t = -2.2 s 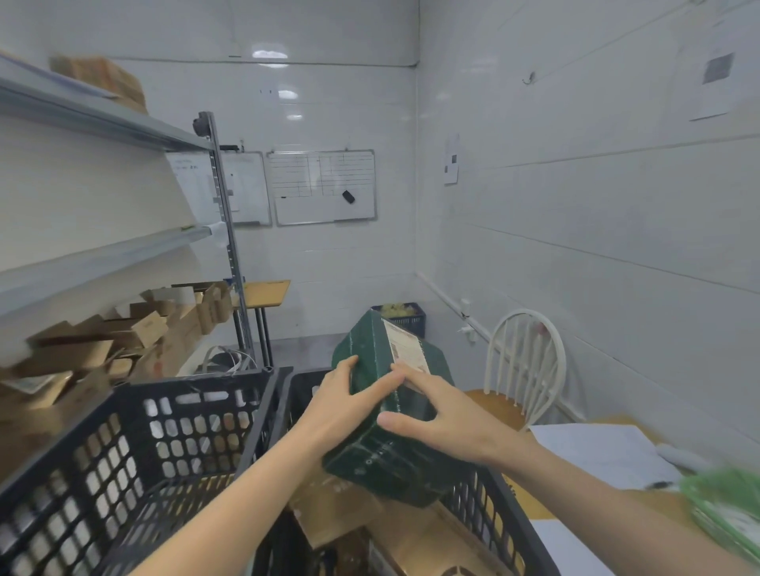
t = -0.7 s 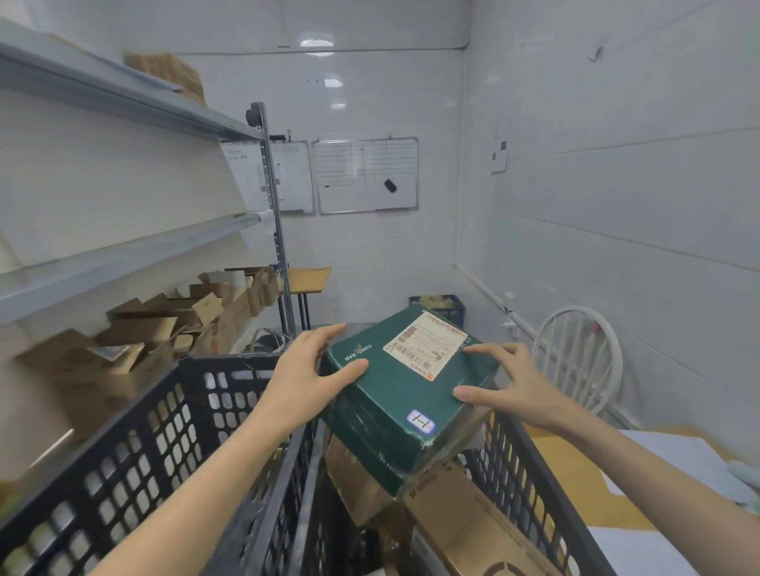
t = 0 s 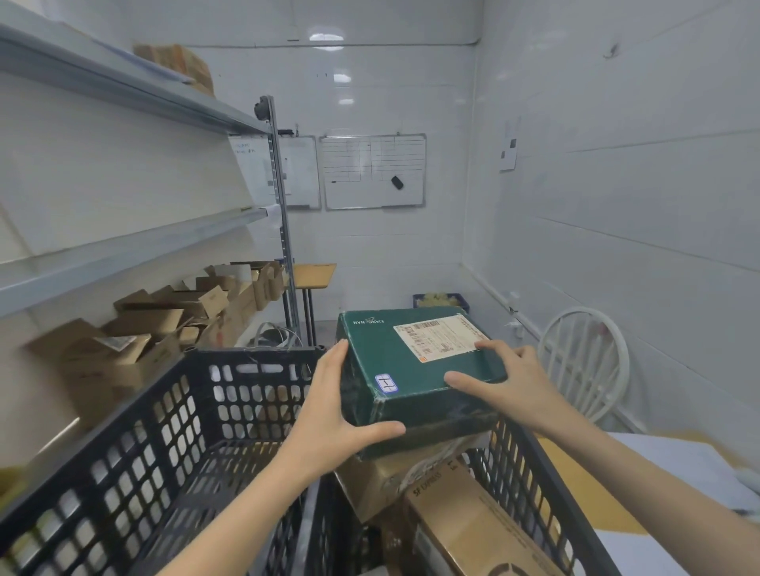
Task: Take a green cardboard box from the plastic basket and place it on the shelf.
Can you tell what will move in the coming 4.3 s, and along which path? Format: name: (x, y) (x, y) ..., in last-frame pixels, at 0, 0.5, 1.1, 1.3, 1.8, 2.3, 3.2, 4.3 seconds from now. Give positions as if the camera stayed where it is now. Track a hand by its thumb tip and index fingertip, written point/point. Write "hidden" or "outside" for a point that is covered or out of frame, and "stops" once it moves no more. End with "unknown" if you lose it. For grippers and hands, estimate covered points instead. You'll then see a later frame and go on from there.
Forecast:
green cardboard box: (418, 378) (417, 372) (417, 382) (418, 382) (418, 395) (421, 381) (412, 333) hidden
left hand: (407, 428)/(354, 336) (354, 386)/(351, 334) (391, 374)/(361, 329) (396, 373)/(376, 335) (405, 367)/(385, 330) (433, 395)/(368, 322) (411, 394)/(354, 290) unknown
right hand: (449, 373)/(472, 338) (451, 379)/(460, 343) (447, 371)/(466, 335) (455, 379)/(459, 336) (458, 401)/(455, 347) (451, 407)/(470, 336) (440, 366)/(461, 279) unknown

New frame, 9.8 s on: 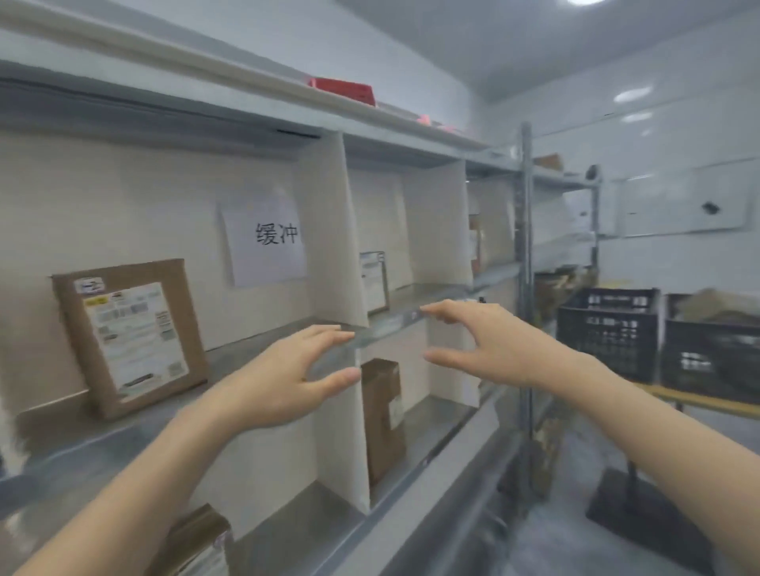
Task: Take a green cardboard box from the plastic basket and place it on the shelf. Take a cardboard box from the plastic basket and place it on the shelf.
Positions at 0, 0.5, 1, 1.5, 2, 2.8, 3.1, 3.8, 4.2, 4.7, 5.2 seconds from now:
brown cardboard box with scribbled label: hidden (717, 305) (717, 305) (717, 305) (709, 300) (711, 319) (710, 292) (708, 296) (707, 299) (712, 295) (718, 302)
left hand: (362, 367)/(361, 325) (719, 322)/(708, 303) (719, 297)/(725, 285) (714, 278)/(719, 276) (700, 281)/(704, 279) (703, 292)/(697, 298) (703, 280)/(691, 272) (699, 292)/(684, 278) (700, 291)/(686, 283) (705, 287)/(702, 281) (687, 294)/(692, 296)
right hand: (422, 350)/(417, 303) outside/(751, 300) outside (751, 284)/(757, 273) (719, 279)/(724, 272) (702, 283)/(714, 289) (703, 277)/(715, 271) (694, 287)/(717, 284) (692, 285)/(714, 288) (701, 283)/(721, 281) (720, 284)/(722, 277)

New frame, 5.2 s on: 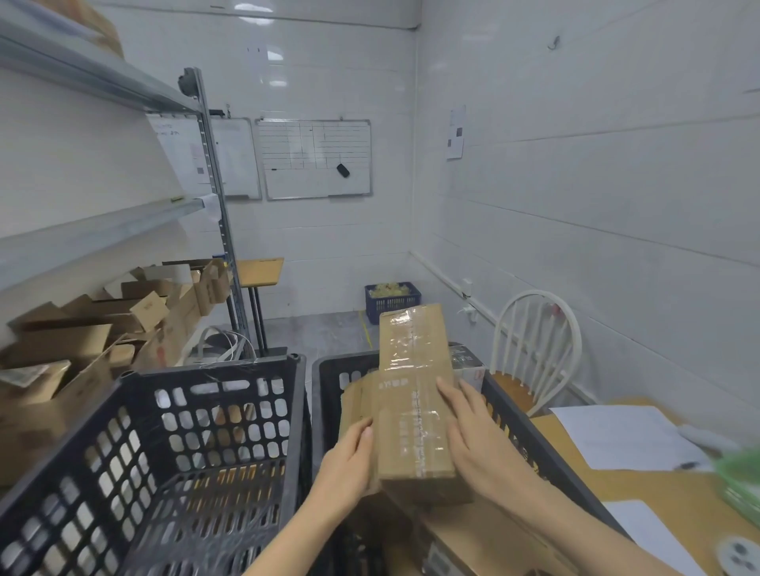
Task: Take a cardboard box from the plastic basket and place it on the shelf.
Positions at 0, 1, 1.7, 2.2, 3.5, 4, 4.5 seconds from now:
brown cardboard box with scribbled label: (418, 404) (415, 411) (402, 404) (411, 411) (432, 401) (420, 393) (423, 425)
left hand: (370, 426)/(376, 415) (399, 434)/(367, 396) (400, 440)/(367, 405) (421, 479)/(369, 398) (379, 452)/(332, 400) (389, 439)/(340, 427) (378, 449)/(346, 427)
right hand: (442, 410)/(436, 372) (424, 429)/(454, 377) (414, 424)/(438, 381) (431, 424)/(451, 396) (479, 372)/(513, 369) (467, 381)/(515, 316) (466, 421)/(485, 376)

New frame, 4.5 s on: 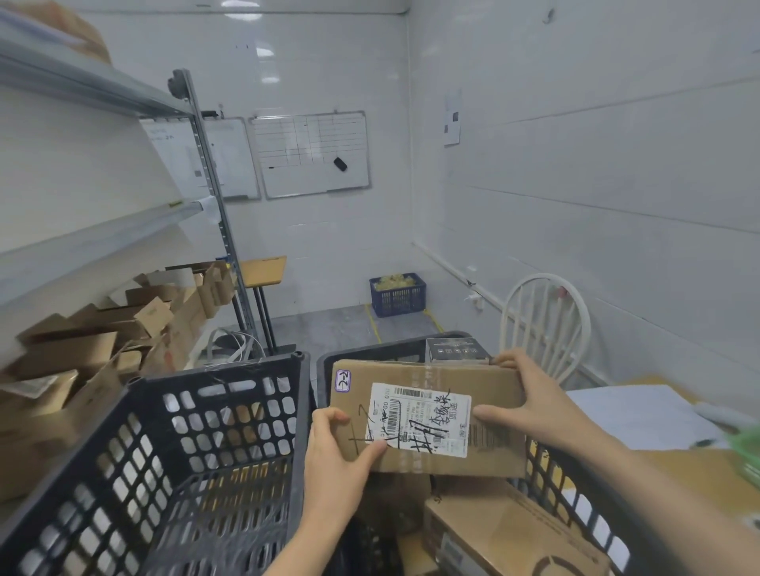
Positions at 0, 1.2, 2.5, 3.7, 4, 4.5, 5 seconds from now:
brown cardboard box with scribbled label: (427, 417) (387, 399) (402, 411) (342, 360) (328, 352) (280, 375) hidden
left hand: (385, 443)/(351, 423) (423, 461)/(360, 381) (414, 482)/(353, 394) (374, 457)/(302, 332) (356, 456)/(281, 320) (336, 514)/(189, 332) unknown
right hand: (472, 411)/(490, 364) (417, 422)/(434, 365) (407, 443)/(419, 363) (366, 443)/(387, 318) (349, 445)/(372, 306) (329, 513)/(348, 289) unknown

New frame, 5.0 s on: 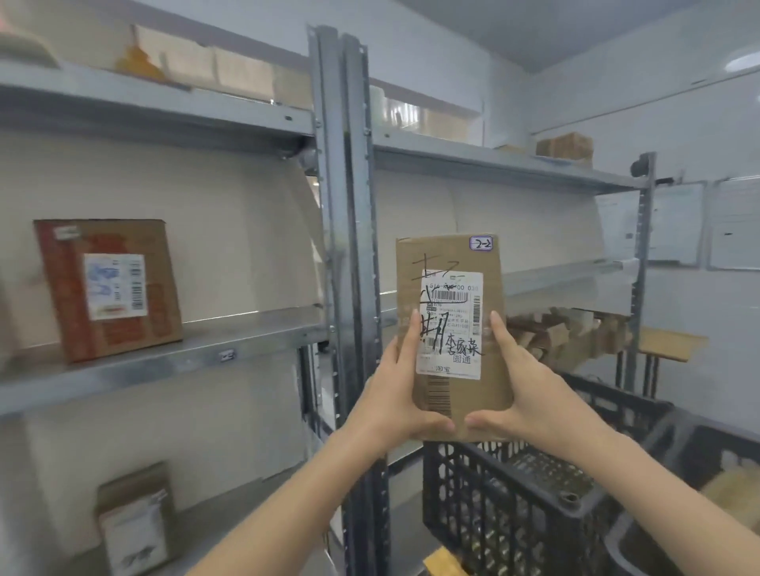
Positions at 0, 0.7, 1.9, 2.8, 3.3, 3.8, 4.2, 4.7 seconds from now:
brown cardboard box with scribbled label: (452, 338) outside hidden hidden hidden hidden outside outside
left hand: (461, 424)/(416, 303) outside unknown
right hand: (457, 420)/(496, 303) outside/(28, 408) unknown

